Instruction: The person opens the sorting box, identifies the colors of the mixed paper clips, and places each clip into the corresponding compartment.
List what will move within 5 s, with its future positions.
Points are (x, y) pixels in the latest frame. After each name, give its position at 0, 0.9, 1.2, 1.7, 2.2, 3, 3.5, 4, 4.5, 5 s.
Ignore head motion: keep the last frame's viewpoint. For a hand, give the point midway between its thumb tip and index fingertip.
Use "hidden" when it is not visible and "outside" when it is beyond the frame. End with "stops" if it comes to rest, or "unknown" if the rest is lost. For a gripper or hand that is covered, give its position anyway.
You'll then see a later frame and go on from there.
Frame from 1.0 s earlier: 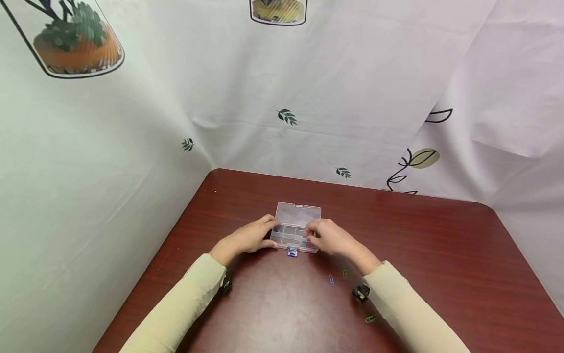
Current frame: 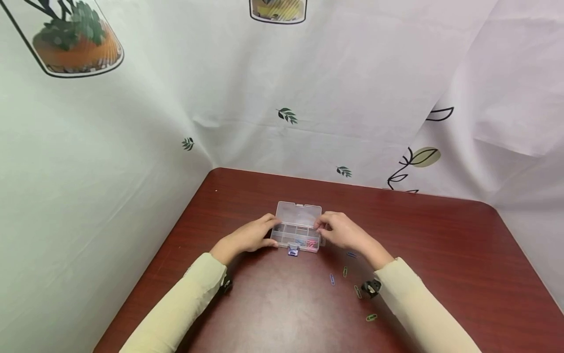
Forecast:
blue paper clip: (351, 255) (351, 255) (351, 255) (351, 255) (351, 254) (350, 252) (346, 246) (335, 240) (324, 236) (314, 235)
right hand: (314, 232) (347, 241) (351, 248) (353, 255) (354, 258) (353, 254) (347, 248) (335, 241) (324, 237) (312, 237)

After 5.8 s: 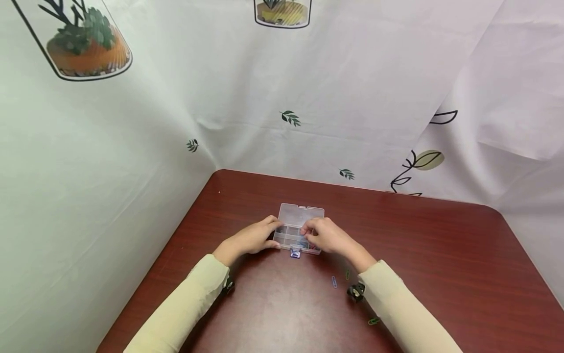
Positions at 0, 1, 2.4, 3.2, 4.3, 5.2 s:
blue paper clip: (335, 281) (335, 281) (335, 281) (332, 283) (324, 264) (313, 248)
right hand: (300, 237) (323, 246) (334, 278) (332, 284) (325, 266) (311, 246)

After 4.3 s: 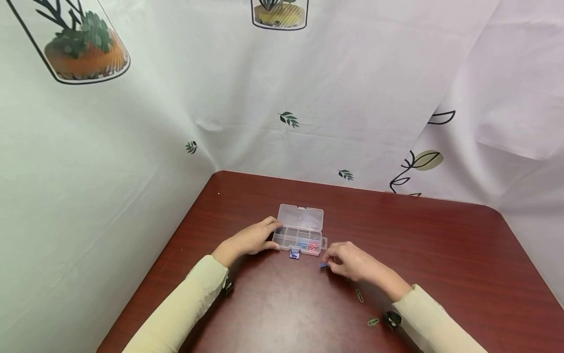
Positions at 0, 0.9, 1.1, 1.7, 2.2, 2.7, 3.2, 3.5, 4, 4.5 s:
blue paper clip: (323, 265) (312, 249) (308, 245) (303, 242) hidden hidden hidden hidden hidden hidden
right hand: (324, 266) (310, 247) (307, 244) (301, 239) (314, 241) (330, 250) (340, 263) (344, 266) (346, 275) (345, 278)

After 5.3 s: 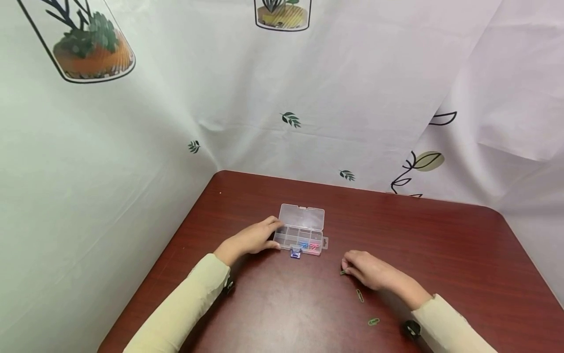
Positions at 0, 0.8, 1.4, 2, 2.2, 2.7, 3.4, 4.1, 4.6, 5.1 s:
green paper clip: (344, 273) (330, 258) (320, 251) (306, 243) (302, 242) (294, 239) stops
right hand: (343, 273) (329, 260) (319, 252) (304, 244) (299, 242) (290, 239) (296, 241) (324, 251) (339, 263) (351, 282)

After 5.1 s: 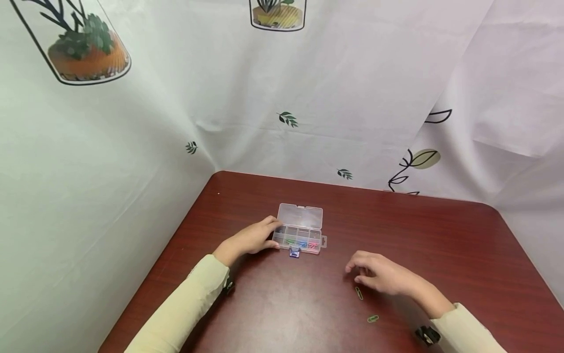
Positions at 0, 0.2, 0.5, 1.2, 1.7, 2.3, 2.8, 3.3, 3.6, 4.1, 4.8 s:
green paper clip: (360, 293) (360, 293) (360, 293) (357, 294) (355, 293) (347, 283) (334, 272) (324, 263) (318, 258) (306, 249) (293, 242)
right hand: (350, 280) (351, 285) (354, 291) (354, 298) (355, 297) (345, 287) (335, 274) (323, 266) (316, 260) (305, 251) (291, 242)

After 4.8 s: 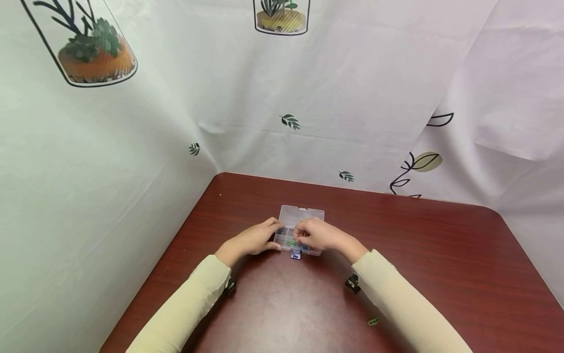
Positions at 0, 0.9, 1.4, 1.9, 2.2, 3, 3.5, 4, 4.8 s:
right hand: (293, 243) (293, 237) (308, 244) (327, 257) (337, 267) (358, 296) (367, 315) (372, 325) (373, 321)

